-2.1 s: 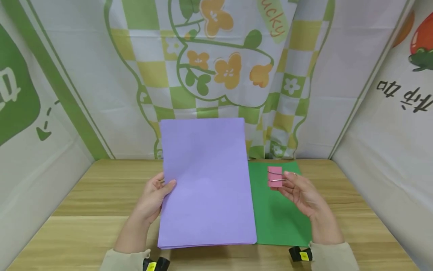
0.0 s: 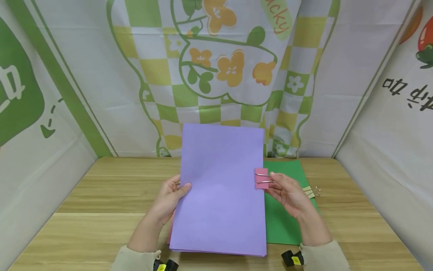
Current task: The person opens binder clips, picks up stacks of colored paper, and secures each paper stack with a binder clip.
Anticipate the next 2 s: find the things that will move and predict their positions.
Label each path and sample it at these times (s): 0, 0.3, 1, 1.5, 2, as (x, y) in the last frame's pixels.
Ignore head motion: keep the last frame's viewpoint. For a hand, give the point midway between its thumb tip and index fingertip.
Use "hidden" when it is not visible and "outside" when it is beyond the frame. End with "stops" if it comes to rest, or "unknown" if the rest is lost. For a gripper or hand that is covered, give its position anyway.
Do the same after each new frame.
purple paper stack: (221, 189) (222, 190) (220, 190) (217, 190) (204, 192)
pink binder clip: (261, 178) (259, 179) (257, 180) (253, 181) (239, 184)
left hand: (188, 179) (189, 179) (187, 179) (183, 181) (169, 185)
right hand: (261, 175) (260, 176) (257, 178) (254, 180) (240, 182)

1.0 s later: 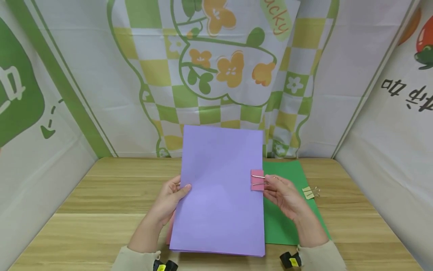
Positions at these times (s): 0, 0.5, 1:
purple paper stack: (220, 190) (217, 190) (203, 192)
pink binder clip: (257, 180) (253, 181) (239, 185)
left hand: (187, 179) (183, 182) (169, 186)
right hand: (257, 179) (254, 181) (240, 182)

